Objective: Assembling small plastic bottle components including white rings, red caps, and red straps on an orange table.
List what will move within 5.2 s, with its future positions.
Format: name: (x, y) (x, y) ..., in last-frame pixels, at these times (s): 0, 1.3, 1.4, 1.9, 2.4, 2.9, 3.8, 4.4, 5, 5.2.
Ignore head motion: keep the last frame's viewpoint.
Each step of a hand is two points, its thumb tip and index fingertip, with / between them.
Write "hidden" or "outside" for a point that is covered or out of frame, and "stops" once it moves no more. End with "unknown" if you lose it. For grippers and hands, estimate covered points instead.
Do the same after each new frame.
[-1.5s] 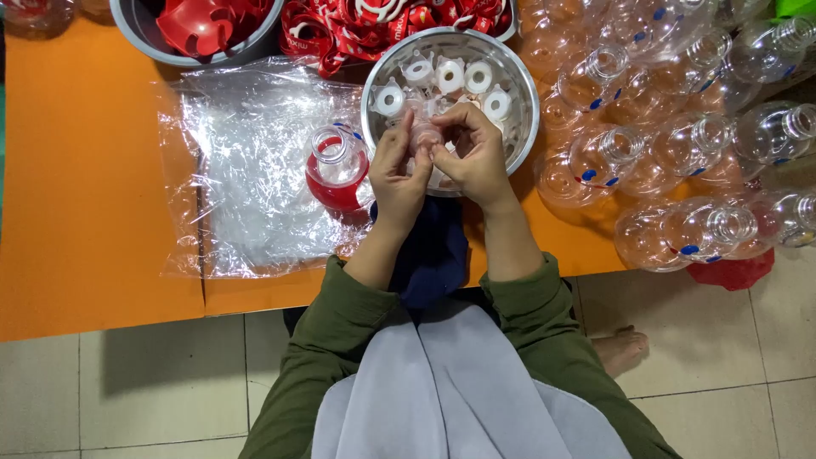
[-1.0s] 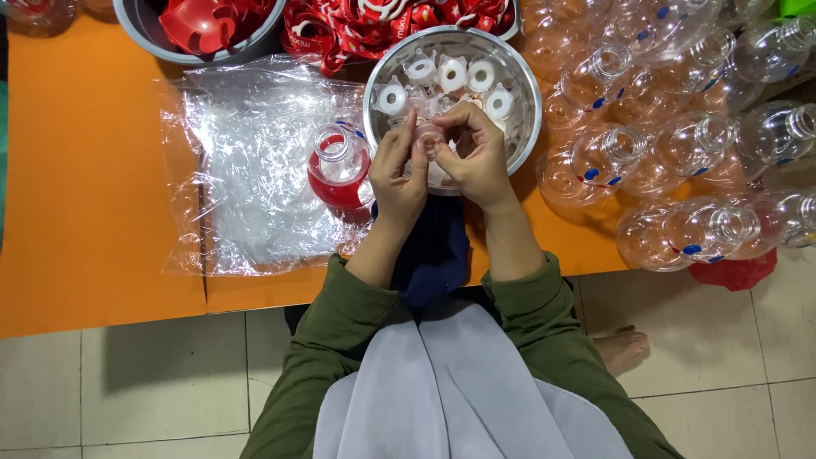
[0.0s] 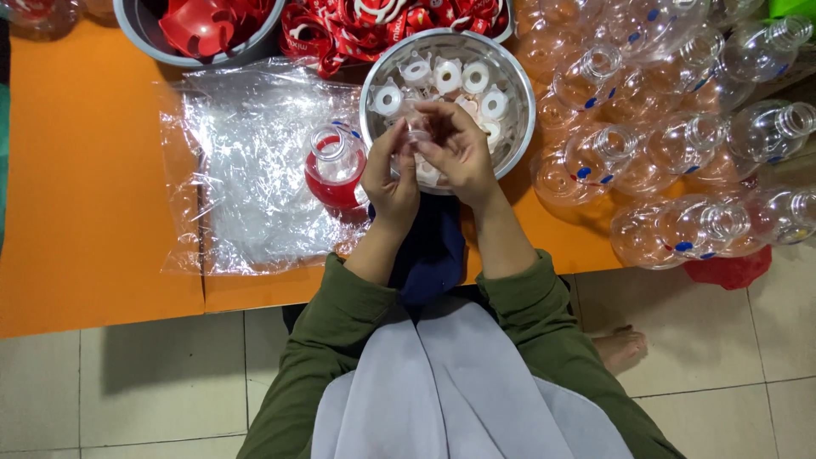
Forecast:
translucent pinkish bottle cap: (418, 129) (398, 123) (404, 121) (420, 121) (435, 113) (448, 104) (447, 104) (449, 102) (464, 111) (462, 114)
small beige cap stopper: hidden hidden hidden hidden hidden hidden hidden (430, 116) (426, 130) (437, 136)
left hand: (408, 143)/(399, 119) (359, 190)/(354, 177) (369, 208)/(367, 206) (395, 282)/(403, 265) (372, 290)/(388, 282) (410, 147)/(426, 121) (417, 120)/(421, 121) (424, 119)/(426, 111) (431, 141)/(405, 112) (439, 146)/(431, 135)
right hand: (418, 145)/(420, 107) (393, 135)/(392, 104) (401, 132)/(399, 104) (415, 130)/(418, 99) (433, 119)/(435, 92) (444, 109)/(449, 82) (442, 111)/(450, 82) (447, 107)/(450, 83) (478, 103)/(454, 92) (474, 109)/(452, 94)

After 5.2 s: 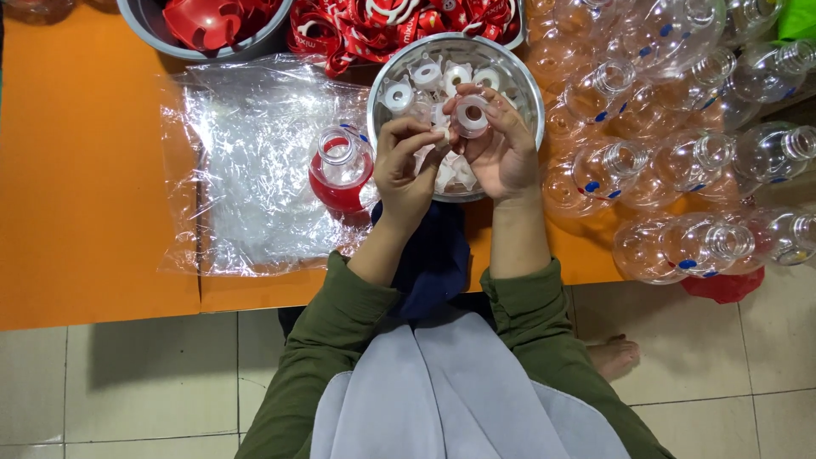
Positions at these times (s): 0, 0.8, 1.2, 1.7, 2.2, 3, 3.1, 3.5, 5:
translucent pinkish bottle cap: (472, 113) (447, 121) (430, 121) (439, 117) (435, 121) (423, 118) (422, 118) (426, 115) (433, 123)
small beige cap stopper: (445, 135) (432, 136) (445, 148) (443, 132) (436, 126) (424, 127) hidden hidden (432, 128)
left hand: (446, 145)/(439, 134) (427, 143)/(418, 127) (442, 134)/(445, 137) (432, 133)/(421, 113) (425, 129)/(419, 104) (421, 134)/(404, 109) (424, 135)/(403, 108) (419, 134)/(403, 108) (416, 130)/(414, 101)
right hand: (485, 109)/(462, 92) (460, 117)/(458, 89) (444, 121)/(438, 112) (447, 108)/(445, 99) (446, 110)/(436, 104) (431, 126)/(430, 122) (429, 123)/(427, 115) (440, 115)/(443, 111) (436, 122)/(438, 119)

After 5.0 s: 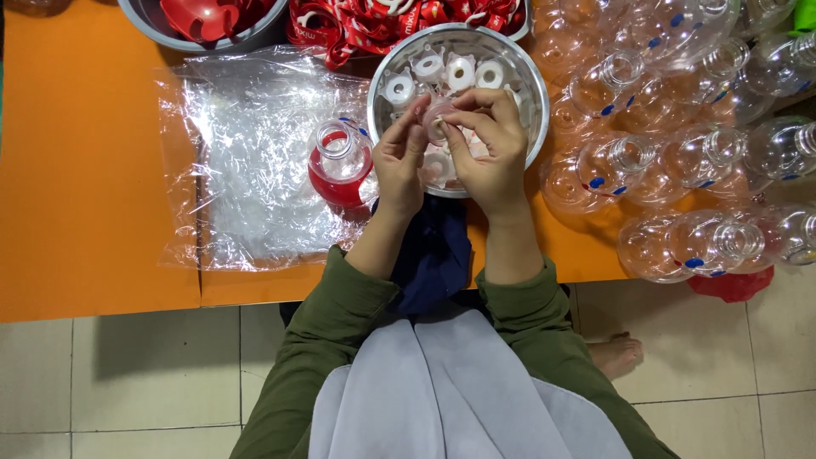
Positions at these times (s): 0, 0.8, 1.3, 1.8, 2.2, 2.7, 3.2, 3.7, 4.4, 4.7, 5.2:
small beige cap stopper: (437, 124) hidden hidden hidden hidden (445, 145) hidden hidden (454, 149) (441, 139) (438, 138)
left hand: (421, 125)/(419, 96) (434, 131)/(416, 100) (435, 137)/(422, 111) (434, 133)/(423, 107) (436, 134)/(423, 105) (440, 134)/(427, 102) (434, 130)/(428, 106) (445, 140)/(437, 105) (448, 141)/(443, 103) (437, 134)/(425, 97) (429, 140)/(426, 101)
right hand: (441, 118)/(444, 114) (438, 121)/(435, 120) (437, 130)/(438, 104) (440, 129)/(440, 102) (442, 129)/(440, 100) (445, 127)/(443, 102) (437, 124)/(436, 109) (446, 134)/(446, 112) (452, 138)/(453, 113) (443, 124)/(439, 103) (437, 142)/(441, 114)

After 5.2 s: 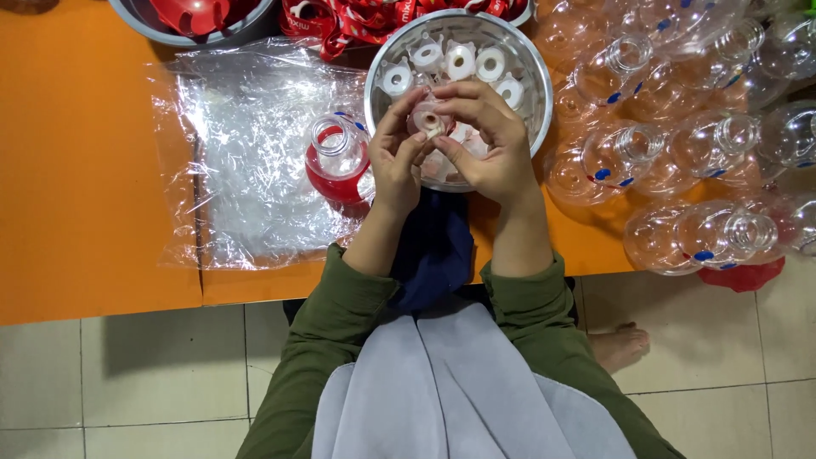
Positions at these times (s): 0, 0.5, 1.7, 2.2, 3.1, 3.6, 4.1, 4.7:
translucent pinkish bottle cap: (431, 117) (440, 115) (446, 115) (442, 113) (440, 115) (435, 108) stops
small beige cap stopper: (432, 131) hidden hidden hidden hidden (435, 116) (442, 106) (439, 107)
left hand: (424, 133)/(420, 92) (436, 127)/(426, 95) (446, 123)/(436, 98) (438, 125)/(433, 109) (432, 120)/(432, 113) (426, 112)/(423, 105) (442, 120)/(422, 86) (444, 122)/(421, 90)
right hand: (431, 136)/(434, 107) (440, 125)/(441, 94) (443, 125)/(447, 97) (441, 124)/(442, 99) (436, 123)/(440, 97) (438, 119)/(454, 89) (450, 103)/(455, 99) (450, 107)/(444, 90)

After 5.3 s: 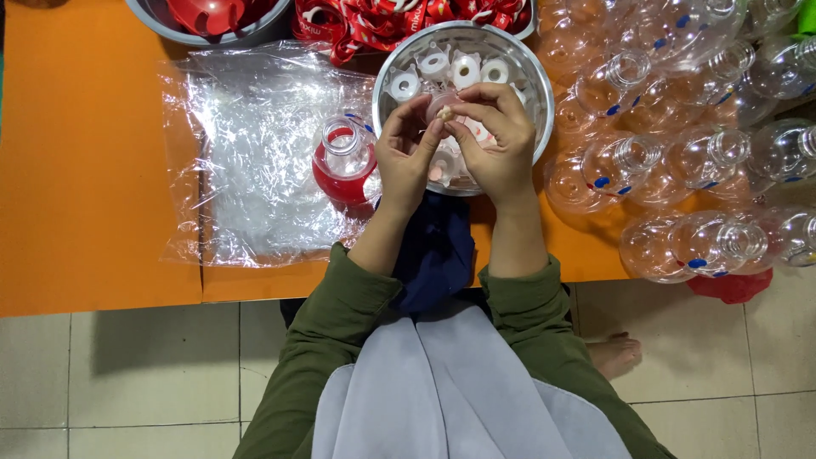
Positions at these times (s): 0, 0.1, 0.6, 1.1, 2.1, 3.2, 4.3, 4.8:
left hand: (440, 124)/(427, 98) (440, 123)/(427, 98) (432, 124)/(426, 107) (437, 125)/(426, 106) (438, 126)/(430, 105) (439, 128)/(425, 104) (435, 122)/(428, 105) (425, 117)/(425, 115)
right hand: (447, 115)/(451, 105) (445, 116)/(448, 109) (440, 119)/(440, 122) (451, 115)/(446, 112) (449, 115)/(442, 109) (443, 121)/(451, 84) (446, 119)/(447, 90) (442, 118)/(441, 94)

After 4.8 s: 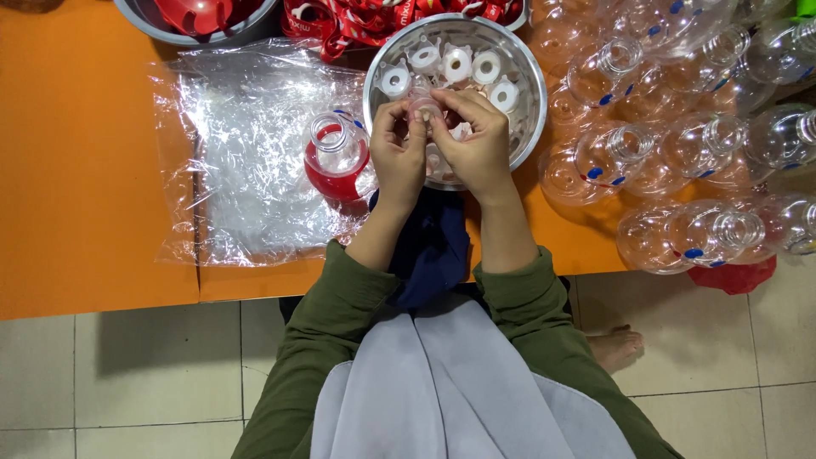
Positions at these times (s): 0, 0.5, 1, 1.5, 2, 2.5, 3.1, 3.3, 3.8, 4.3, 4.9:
small beige cap stopper: (425, 116) hidden hidden hidden hidden (418, 111) (447, 115) hidden hidden hidden hidden
left hand: (415, 113)/(415, 110) (420, 115)/(420, 111) (427, 120)/(417, 94) (423, 120)/(412, 94) (422, 122)/(412, 98) (411, 113)/(403, 95) (441, 122)/(415, 100) (433, 132)/(441, 117) (435, 123)/(426, 109) (424, 124)/(411, 99) (428, 121)/(415, 98)
right hand: (431, 113)/(429, 88) (428, 118)/(429, 92) (433, 117)/(437, 84) (433, 117)/(431, 86) (435, 116)/(436, 79) (444, 109)/(444, 78) (446, 113)/(444, 101) (487, 98)/(480, 86) (464, 130)/(467, 127) (492, 103)/(481, 95) (483, 130)/(466, 107)

